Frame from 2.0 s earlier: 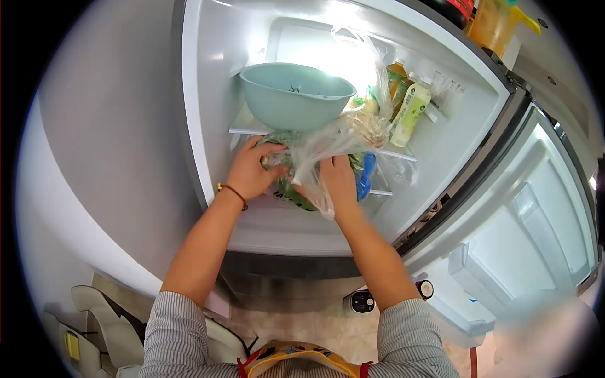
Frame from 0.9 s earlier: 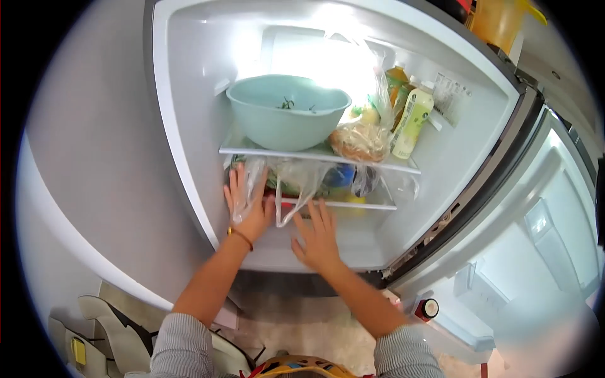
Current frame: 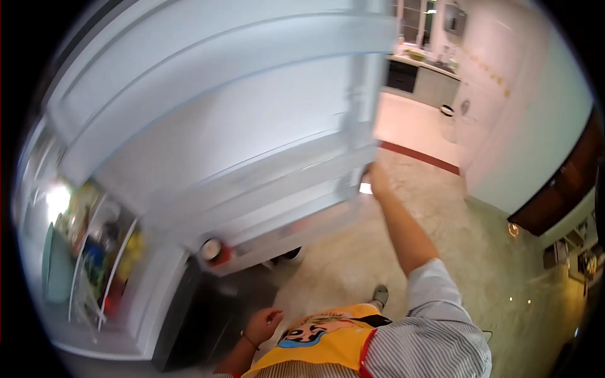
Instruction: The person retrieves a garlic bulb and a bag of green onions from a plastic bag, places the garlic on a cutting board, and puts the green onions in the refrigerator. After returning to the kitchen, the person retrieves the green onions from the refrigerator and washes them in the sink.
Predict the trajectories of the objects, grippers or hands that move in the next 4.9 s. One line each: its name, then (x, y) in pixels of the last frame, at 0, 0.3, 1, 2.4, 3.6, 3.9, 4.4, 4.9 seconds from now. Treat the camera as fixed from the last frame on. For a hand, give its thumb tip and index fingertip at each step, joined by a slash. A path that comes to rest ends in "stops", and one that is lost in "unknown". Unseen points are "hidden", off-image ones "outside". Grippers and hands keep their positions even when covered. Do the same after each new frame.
refrigerator door: (232, 132) (326, 85) hidden hidden hidden hidden hidden hidden
small clear plastic bag of garlic: hidden hidden hidden (401, 50) (401, 50) (401, 50) (398, 49) (394, 33)
left hand: (282, 317)/(281, 314) (314, 322)/(311, 322) (371, 260)/(370, 264) (387, 105)/(383, 108) (376, 61)/(376, 63) (375, 51)/(374, 53) (382, 57)/(380, 59) (375, 54)/(374, 56)
right hand: (372, 159)/(365, 157) (380, 185)/(368, 176) (488, 82)/(488, 81) (428, 82)/(428, 84) (408, 54)/(409, 55) (403, 44)/(405, 44) (397, 45)/(399, 45) (395, 29)/(396, 31)

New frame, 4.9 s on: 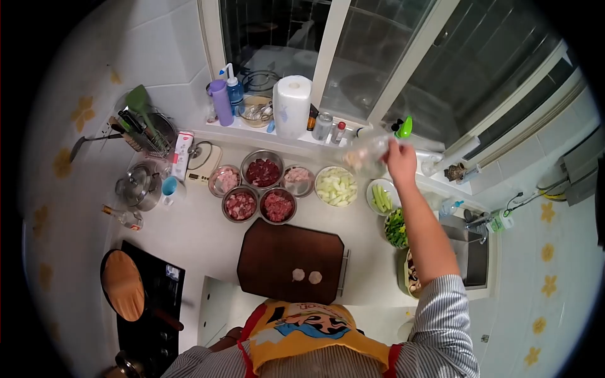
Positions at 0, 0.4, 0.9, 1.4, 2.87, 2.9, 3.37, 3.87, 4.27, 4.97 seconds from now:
small clear plastic bag of garlic: (367, 151) (356, 113) (358, 124) (358, 124) hidden hidden hidden hidden hidden hidden
garlic bulb: (315, 278) (315, 278) (315, 278) hidden (448, 303) (447, 303) hidden hidden hidden hidden
bunch of green onions: (447, 265) (447, 265) (447, 265) (447, 265) (447, 265) (447, 265) (436, 263) (459, 259) (498, 246) (467, 263)
left hand: (250, 335)/(249, 331) (256, 344)/(255, 340) (246, 304)/(246, 303) (305, 283)/(308, 270) (462, 306)/(458, 304) (462, 306)/(458, 305) (394, 302)/(388, 306) (383, 270)/(374, 266) (371, 330)/(360, 327) (449, 308)/(441, 306)
right hand: (390, 141)/(389, 155) (371, 108)/(371, 114) (316, 231)/(317, 218) (340, 288)/(345, 282) (476, 301)/(474, 292) (477, 299)/(474, 291) (451, 258)/(450, 262) (471, 250)/(470, 251) (504, 229)/(500, 229) (470, 246)/(469, 245)

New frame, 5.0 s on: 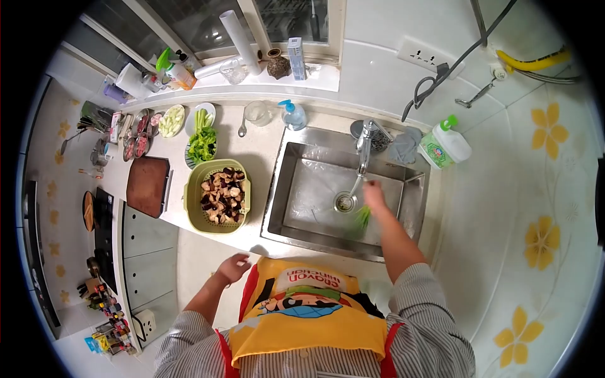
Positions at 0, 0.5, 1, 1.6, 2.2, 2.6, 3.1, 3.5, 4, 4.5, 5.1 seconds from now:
bunch of green onions: (365, 212) (354, 210) (354, 201) (361, 209) (355, 200) (355, 198) (354, 201) (354, 201) (354, 200) (357, 202) (358, 209)
left hand: (250, 264)/(247, 257) (347, 184)/(349, 185) (353, 174)/(356, 185) (352, 175)/(354, 185) (347, 174)/(349, 184) (355, 181)/(358, 187) (351, 177)/(355, 183) (353, 179)/(357, 182) (350, 169)/(353, 175) (354, 177)/(355, 182) (352, 181)/(355, 186)
right hand: (366, 182)/(368, 182) (355, 182)/(352, 188) (358, 181)/(355, 186) (359, 183)/(356, 189) (357, 182)/(354, 185) (358, 182)/(356, 186) (356, 184)/(354, 188) (358, 181)/(356, 186) (356, 187)/(354, 191) (358, 187)/(357, 192) (357, 192)/(356, 196)

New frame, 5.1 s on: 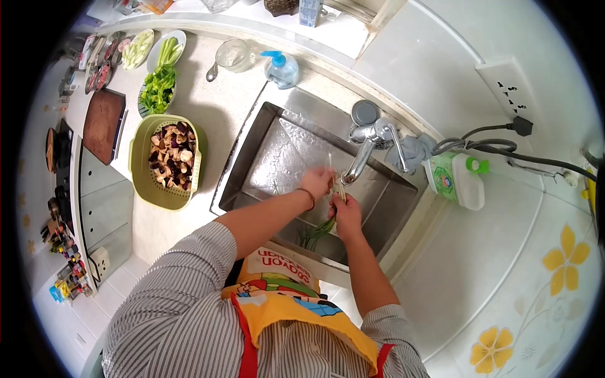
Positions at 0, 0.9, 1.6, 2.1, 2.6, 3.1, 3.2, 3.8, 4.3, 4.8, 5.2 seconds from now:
bunch of green onions: (329, 221) (329, 214) (321, 211) (328, 201) (332, 206) (330, 203) (331, 204) (326, 200) (311, 195) (318, 200) (319, 194)
left hand: (333, 175)/(334, 180) (331, 182)/(332, 184) (330, 179)/(332, 185) (326, 183)/(322, 183) (317, 179)/(316, 181) (333, 179)/(333, 185) (331, 178)/(331, 182) (326, 180)/(325, 184) (316, 184)/(311, 189) (333, 174)/(331, 182) (329, 157)/(331, 167)
right hand: (335, 194)/(331, 199) (339, 192)/(335, 194) (328, 190)/(324, 190) (335, 188)/(337, 186) (346, 184)/(341, 190) (335, 184)/(330, 190) (335, 185)/(332, 191) (334, 187)/(333, 190) (362, 182)/(360, 182) (332, 185)/(327, 188) (333, 180)/(326, 186)

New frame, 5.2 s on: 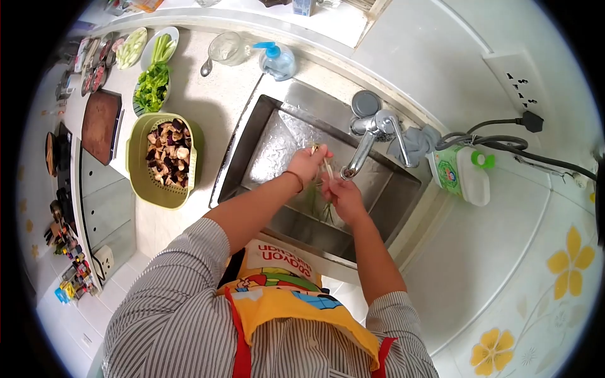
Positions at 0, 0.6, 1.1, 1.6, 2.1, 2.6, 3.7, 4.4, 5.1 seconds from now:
left hand: (329, 150)/(331, 160) (331, 166)/(332, 170) (328, 161)/(324, 167) (327, 167)/(327, 170) (324, 178)/(322, 179) (323, 174)/(320, 177) (328, 167)/(324, 172) (334, 166)/(331, 174) (333, 171)/(330, 173)
right hand: (333, 174)/(326, 181) (336, 177)/(331, 182) (333, 177)/(328, 184) (332, 181)/(331, 180) (331, 183)/(332, 179) (331, 188)/(331, 181) (329, 186)/(326, 187) (343, 169)/(336, 168) (337, 178)/(335, 175)

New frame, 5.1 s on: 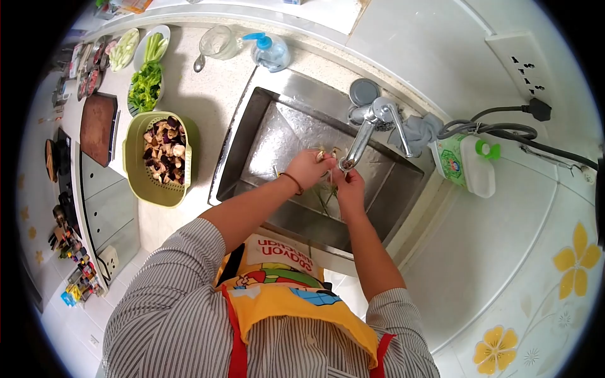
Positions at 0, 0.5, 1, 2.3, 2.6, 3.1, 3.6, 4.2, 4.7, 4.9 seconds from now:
bunch of green onions: (323, 189) (327, 191) (328, 192) (328, 195) (332, 193) (331, 192) (334, 202) (328, 192) (326, 188) (323, 186)
left hand: (332, 162)/(329, 164) (323, 157)/(324, 163) (330, 163)/(335, 161) (324, 151)/(326, 159) (331, 169)/(333, 168) (327, 176)/(325, 175) (327, 197)/(329, 199) (330, 177)/(330, 174) (331, 174)/(325, 169) (320, 159)/(311, 164)
right hand: (336, 169)/(334, 166) (337, 168)/(334, 170) (338, 167)/(335, 168) (347, 177)/(336, 180) (343, 175)/(333, 179) (338, 178)/(335, 185) (336, 196)/(334, 203) (330, 183)/(327, 191) (333, 176)/(334, 177) (340, 180)/(340, 183)

